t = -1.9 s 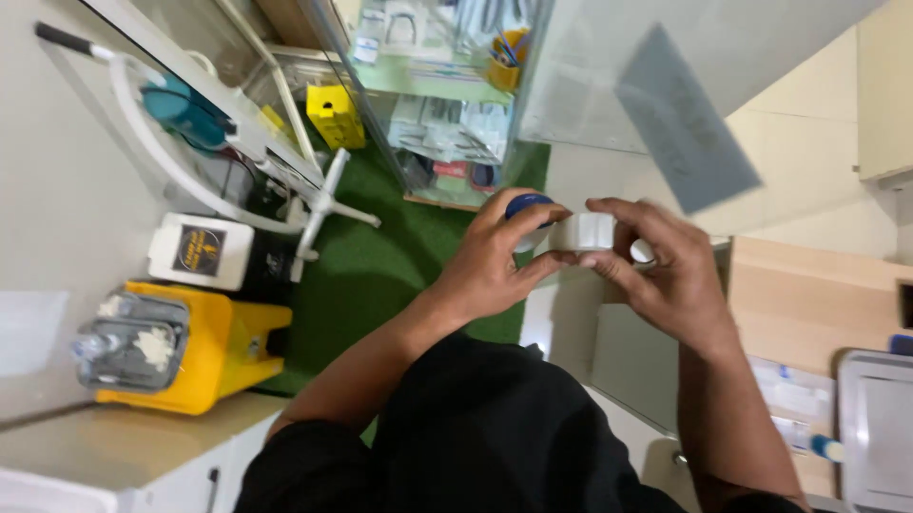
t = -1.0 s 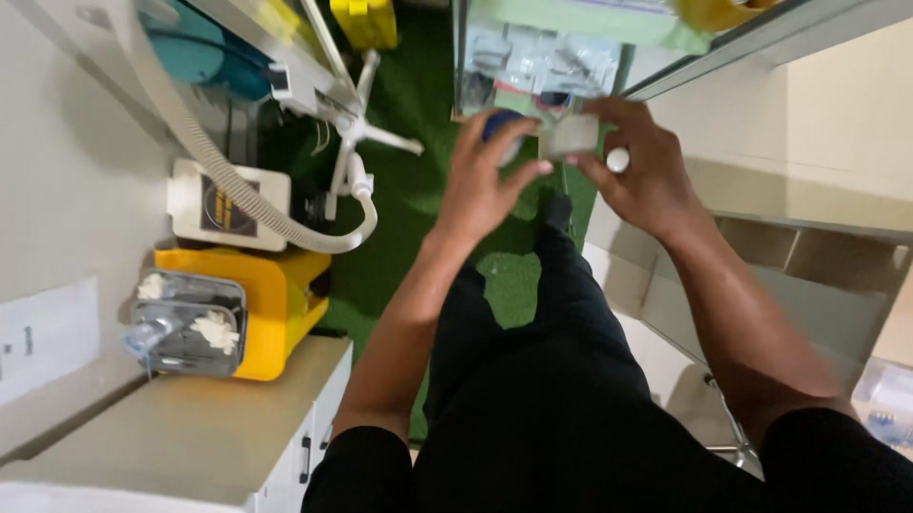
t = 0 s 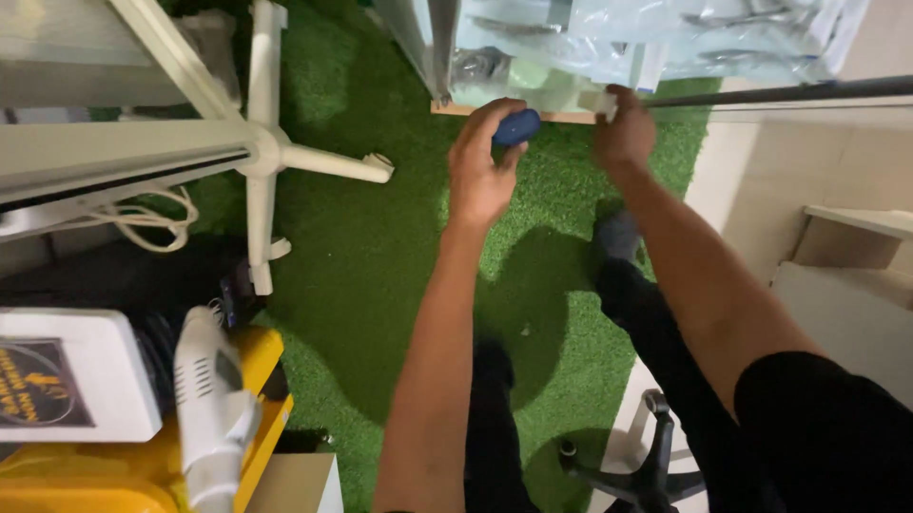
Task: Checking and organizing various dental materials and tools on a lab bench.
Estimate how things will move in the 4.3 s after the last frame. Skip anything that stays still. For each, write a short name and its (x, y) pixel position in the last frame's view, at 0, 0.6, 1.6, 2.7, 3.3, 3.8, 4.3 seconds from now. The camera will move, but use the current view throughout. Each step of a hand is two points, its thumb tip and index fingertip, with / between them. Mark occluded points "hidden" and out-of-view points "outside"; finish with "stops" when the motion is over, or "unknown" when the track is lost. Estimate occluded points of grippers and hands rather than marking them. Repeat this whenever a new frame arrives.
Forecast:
jar with dark blue oval lid: (516, 128) (533, 119) (592, 191) hidden (731, 70) outside outside
small glass bottle with white cap: hidden hidden (658, 215) hidden hidden outside outside
left hand: (525, 146)/(517, 106) (534, 138)/(540, 96) (596, 213)/(598, 154) unknown
right hand: (598, 115)/(609, 91) (597, 92)/(612, 82) (626, 224)/(648, 176) unknown

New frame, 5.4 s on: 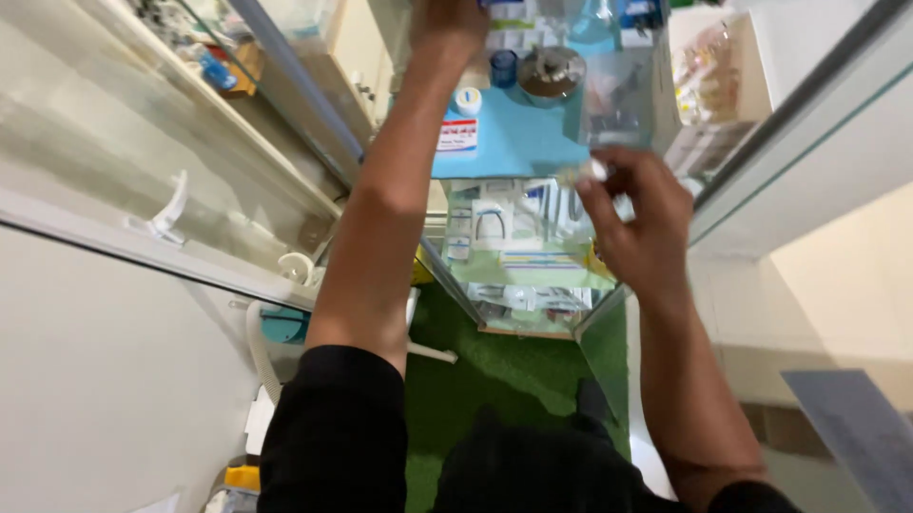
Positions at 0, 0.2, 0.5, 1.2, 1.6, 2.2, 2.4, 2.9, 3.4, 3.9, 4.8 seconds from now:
jar with dark blue oval lid: hidden hidden (479, 21) outside outside outside outside hidden hidden hidden hidden
small glass bottle with white cap: (582, 174) (557, 81) (550, 46) (521, 64) (508, 60) (536, 17) stops
left hand: (485, 7)/outside (477, 16)/outside (483, 24)/outside (447, 85)/(433, 75) (458, 106)/(445, 95) (667, 318)/(694, 215) outside/(877, 512) outside outside outside outside
right hand: (584, 178)/(598, 154) (558, 82)/(572, 55) (544, 32)/(551, 4) (515, 65)/(504, 41) (512, 66)/(492, 34) (641, 338)/(683, 255) (717, 429)/(793, 343) outside outside outside outside

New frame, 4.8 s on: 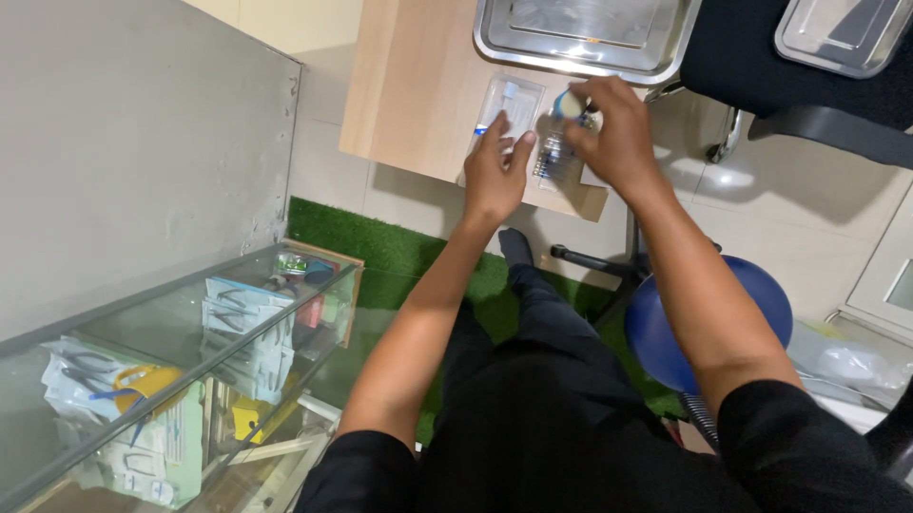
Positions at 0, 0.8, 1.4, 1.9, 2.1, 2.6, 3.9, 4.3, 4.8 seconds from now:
small blue jar with cream top: (569, 105) (445, 225) outside outside outside outside outside hidden hidden
left hand: (531, 138)/(503, 112) (435, 252)/(425, 216) outside outside outside outside outside outside/(438, 484) (586, 247)/(579, 223)
right hand: (574, 121)/(579, 88) (448, 281)/(436, 247) outside outside outside outside outside (530, 348)/(532, 341) (598, 125)/(623, 119)

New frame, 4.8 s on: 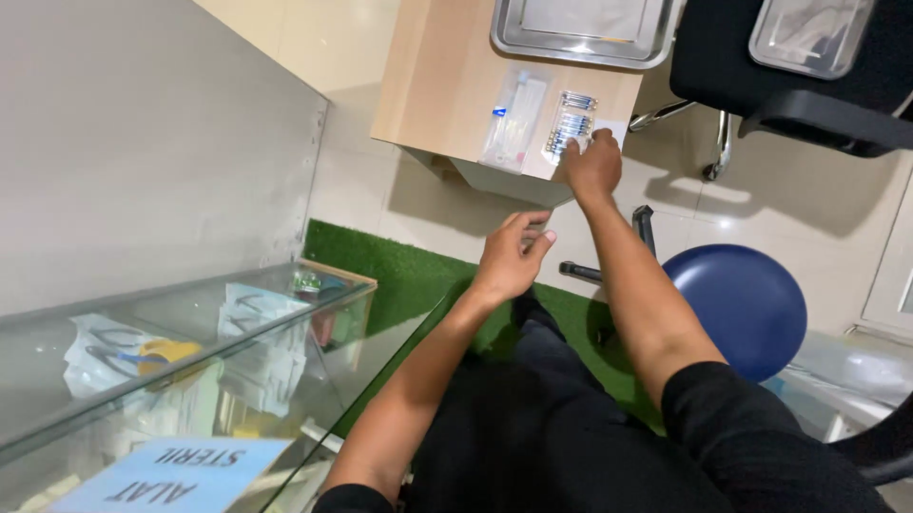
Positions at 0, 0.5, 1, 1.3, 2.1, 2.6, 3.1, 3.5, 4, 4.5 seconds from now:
blister pack of dental cartridges: (569, 127) (565, 129) (525, 152) (497, 163) (490, 193) (509, 191) (512, 188) (537, 181) (566, 179) (406, 369)
left hand: (552, 237)/(547, 218) (535, 208)/(528, 193) (499, 190)/(485, 176) (477, 197)/(470, 173) (439, 225)/(423, 184) (462, 223)/(449, 185) (467, 221)/(454, 181) (488, 213)/(476, 172) (478, 194)/(502, 167) (310, 477)/(319, 420)
right hand: (570, 144)/(593, 139) (564, 133)/(587, 129) (533, 152)/(539, 148) (503, 169)/(505, 164) (513, 184)/(519, 170) (538, 181)/(543, 164) (543, 180)/(549, 163) (570, 178)/(577, 161) (633, 159)/(615, 163) (411, 370)/(388, 357)

